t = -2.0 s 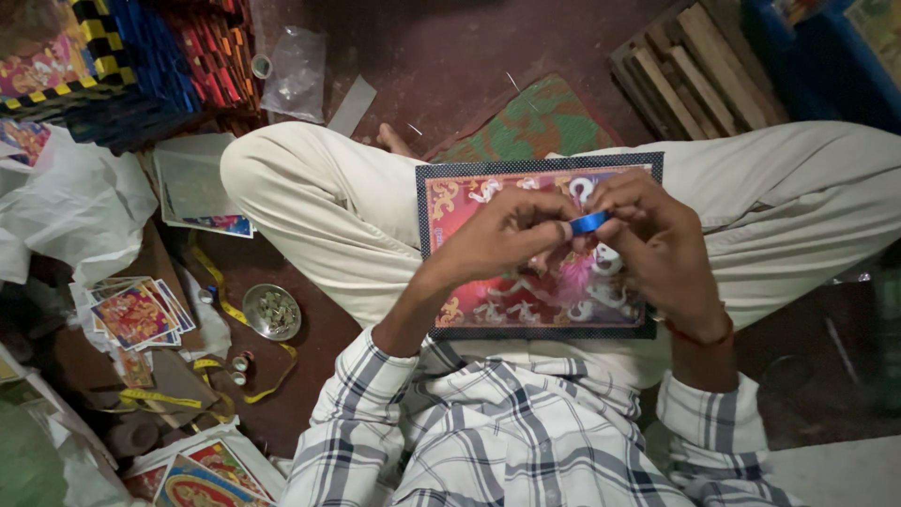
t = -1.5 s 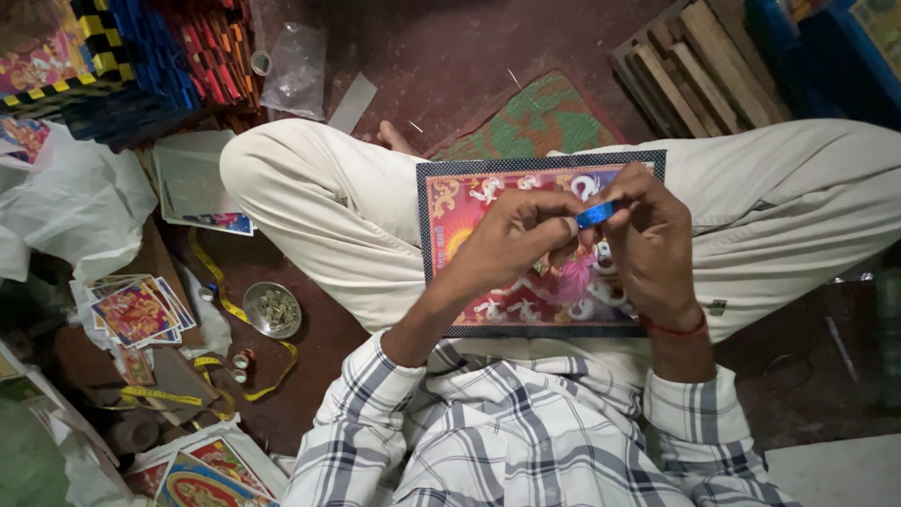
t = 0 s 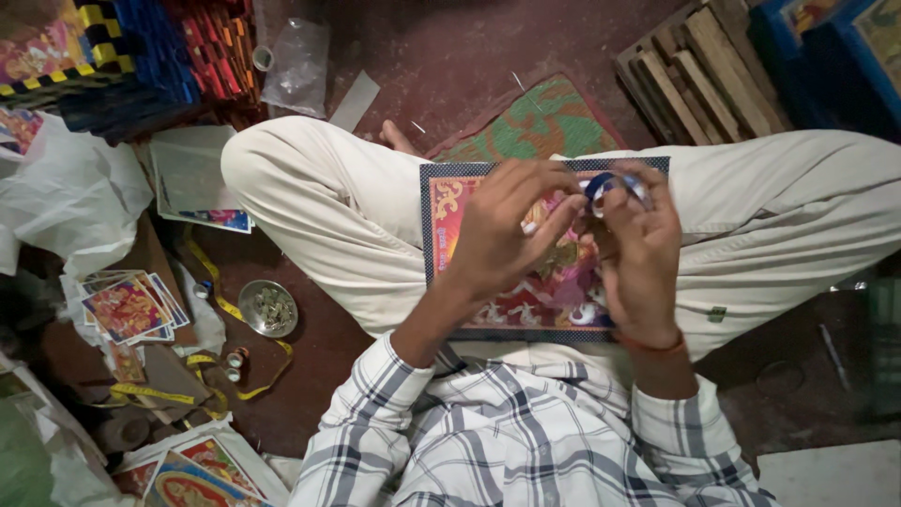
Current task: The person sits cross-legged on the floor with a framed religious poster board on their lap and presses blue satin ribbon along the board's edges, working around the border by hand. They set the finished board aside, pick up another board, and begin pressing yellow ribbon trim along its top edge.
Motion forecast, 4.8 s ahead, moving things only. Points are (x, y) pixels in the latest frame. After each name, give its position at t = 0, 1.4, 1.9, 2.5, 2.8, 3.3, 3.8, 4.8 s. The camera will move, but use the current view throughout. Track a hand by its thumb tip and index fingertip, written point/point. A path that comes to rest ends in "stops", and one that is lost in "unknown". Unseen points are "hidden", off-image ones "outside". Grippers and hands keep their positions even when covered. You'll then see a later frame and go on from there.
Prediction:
blue ribbon roll: (614, 193) (726, 169) (703, 160) (746, 210) (753, 210) (743, 202) (740, 201) (768, 191)
left hand: (578, 206)/(571, 185) (446, 186)/(444, 187) (425, 167)/(427, 169) (402, 203)/(409, 203) (403, 202)/(409, 206) (400, 197)/(404, 202) (399, 197)/(403, 202) (425, 181)/(421, 188)
right hand: (618, 197)/(622, 173) (727, 166)/(740, 145) (706, 169)/(712, 155) (730, 206)/(746, 182) (733, 214)/(735, 186) (734, 188)/(722, 183) (723, 203)/(719, 188) (748, 183)/(735, 175)

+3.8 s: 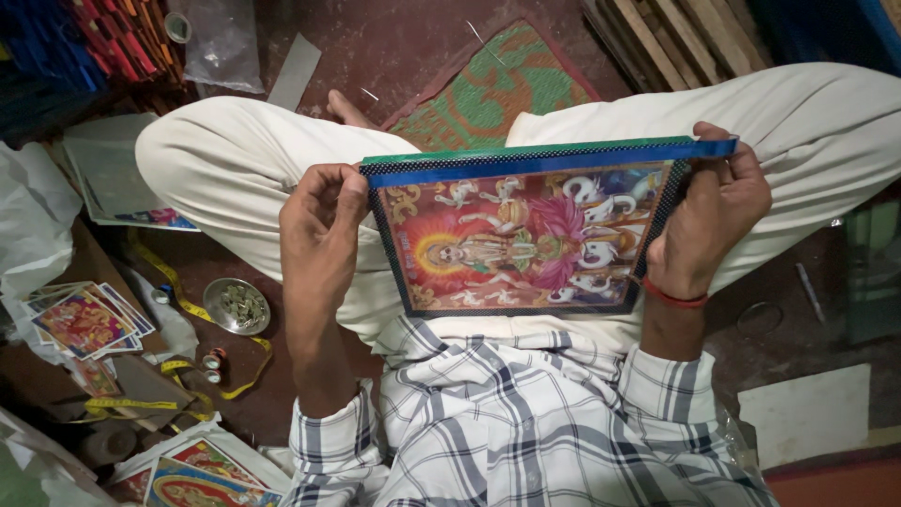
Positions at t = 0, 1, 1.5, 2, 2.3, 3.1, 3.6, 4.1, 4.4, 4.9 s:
framed religious poster board: (521, 235) (533, 227) (532, 228) (539, 228) (535, 225) (527, 229) (512, 222) (494, 226) (491, 220) (494, 215)
blue ribbon roll: (719, 148) (747, 134) (746, 134) (739, 138) (744, 135) (719, 131) (682, 119) (655, 118) (649, 126) (656, 110)
left hand: (357, 178)/(364, 183) (384, 159)/(381, 166) (381, 158)/(379, 165) (388, 162)/(377, 169) (386, 162)/(377, 141) (401, 154)/(378, 150) (507, 135)/(465, 132) (652, 118)/(620, 102) (633, 123)/(630, 109) (638, 115)/(639, 99)
right hand: (702, 152)/(697, 136) (726, 128)/(713, 119) (723, 138)/(711, 133) (720, 133)/(714, 127) (723, 133)/(716, 125) (704, 121)/(695, 118) (671, 116)/(667, 107) (648, 114)/(649, 101) (630, 129)/(655, 98) (667, 266)/(685, 269)

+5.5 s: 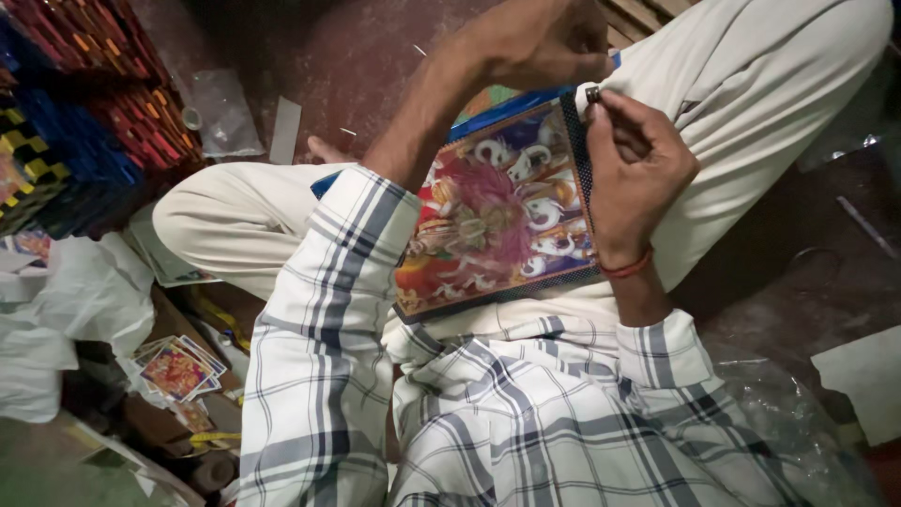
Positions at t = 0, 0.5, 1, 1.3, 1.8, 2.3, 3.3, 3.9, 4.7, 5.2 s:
framed religious poster board: (472, 208) (472, 207) (464, 208) (466, 208) (467, 211) (509, 166) (684, 220) stops
blue ribbon roll: (614, 61) (611, 55) hidden hidden hidden (403, 74) (602, 204) (744, 224) (730, 197) (766, 203)
small razor blade: (593, 94) (586, 89) (574, 97) (592, 107) (620, 125) hidden hidden hidden hidden hidden
left hand: (601, 64)/(595, 54) (605, 59)/(587, 45) (617, 36)/(611, 21) (584, 4)/(571, 19) (547, 13)/(553, 27) (389, 90)/(398, 99) (581, 225)/(582, 218) (696, 195)/(718, 177) (692, 172)/(693, 171) (738, 207)/(736, 182)
right hand: (599, 108)/(607, 92) (592, 106)/(600, 90) (591, 117)/(596, 101) (601, 117)/(606, 117) (614, 121)/(609, 119) (627, 108)/(632, 105) (816, 232)/(773, 262) (736, 236)/(755, 208) (734, 188)/(750, 176) (744, 188)/(770, 176)

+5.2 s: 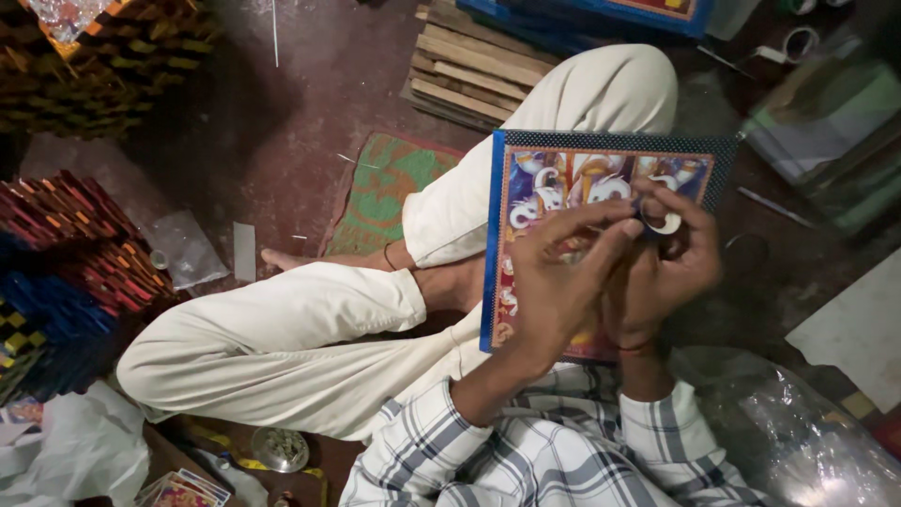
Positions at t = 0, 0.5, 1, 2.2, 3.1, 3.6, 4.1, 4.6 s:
framed religious poster board: (600, 245) (600, 245) (600, 245) (600, 245) (600, 245) (580, 245) (586, 243) (596, 245)
blue ribbon roll: (659, 214) (650, 214) (643, 213) (655, 197) (794, 168) (776, 160) (785, 159) (793, 160)
left hand: (632, 225)/(624, 203) (634, 237)/(619, 205) (627, 237)/(617, 212) (607, 217)/(605, 214) (450, 154)/(453, 164) (445, 139)/(459, 150) (451, 136)/(463, 149) (464, 140)/(479, 151)
right hand: (642, 205)/(659, 190) (630, 217)/(656, 189) (622, 213)/(655, 188) (660, 198)/(677, 173) (784, 161)/(793, 145) (768, 144)/(747, 147) (783, 141)/(754, 150) (772, 157)/(760, 155)

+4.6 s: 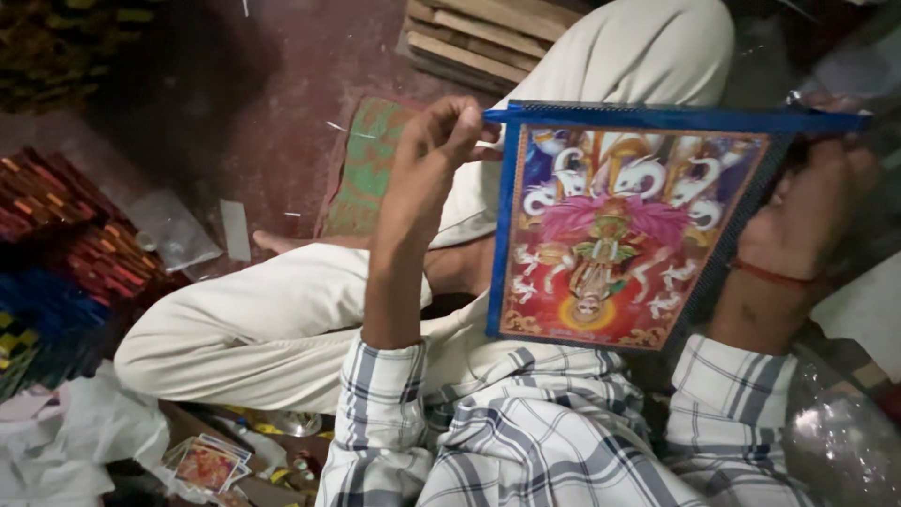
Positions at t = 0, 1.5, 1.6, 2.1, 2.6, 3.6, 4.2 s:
framed religious poster board: (619, 230) (615, 228) (610, 229) (589, 232) (586, 236) (602, 242) (606, 242)
blue ribbon roll: (847, 123) (810, 113) (807, 112) (752, 93) (741, 101) (748, 95) (737, 67)
left hand: (472, 108)/(489, 119) (463, 83)/(471, 61) (484, 100)/(488, 79) (479, 121)/(475, 107) (614, 103)/(572, 104) (694, 98)/(665, 75) (668, 97)/(750, 17)
right hand: (822, 117)/(810, 116) (799, 104)/(779, 95) (798, 105)/(774, 100) (730, 101)/(734, 84) (730, 93)/(719, 85) (740, 83)/(744, 68) (741, 77)/(731, 52)

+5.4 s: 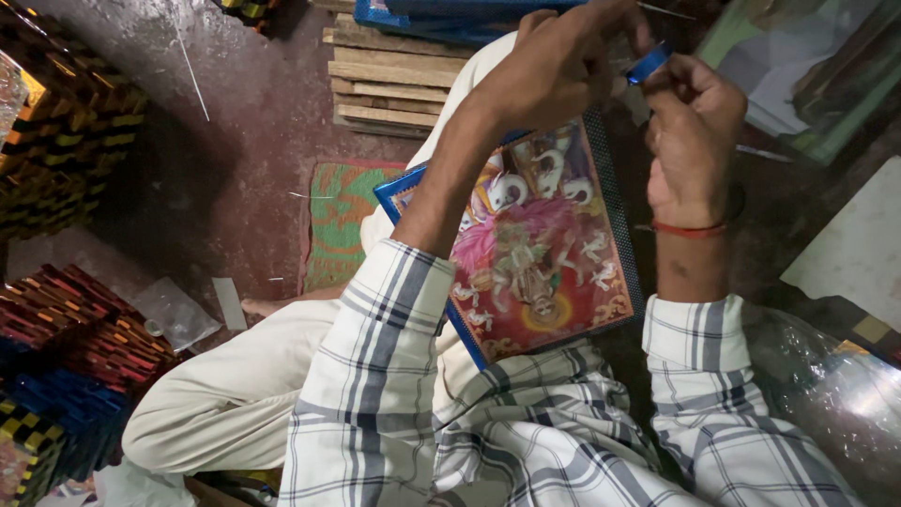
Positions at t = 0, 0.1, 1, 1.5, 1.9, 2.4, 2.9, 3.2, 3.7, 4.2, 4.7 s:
blue ribbon roll: (648, 65) (648, 63) (645, 64) (641, 55) (648, 44) (649, 48) (648, 37) (650, 35) (643, 22) (366, 43) (355, 141)
small razor blade: hidden hidden hidden (651, 141) (648, 97) (613, 89) (620, 97) (618, 86) hidden hidden hidden
left hand: (592, 79)/(640, 49) (594, 80)/(644, 50) (619, 78)/(637, 57) (620, 72)/(627, 56) (629, 61)/(631, 37) (630, 60)/(636, 38) (627, 58)/(631, 38) (634, 59)/(635, 33) (634, 39)/(632, 21) (337, 45)/(346, 33) (344, 154)/(360, 151)
right hand: (647, 76)/(651, 67) (648, 76)/(650, 64) (644, 158)/(637, 132) (642, 161)/(640, 117) (654, 115)/(660, 100) (624, 106)/(631, 89) (624, 109)/(631, 93) (632, 102)/(635, 86) (606, 123)/(609, 114) (601, 135)/(609, 130) (616, 180)/(626, 169)

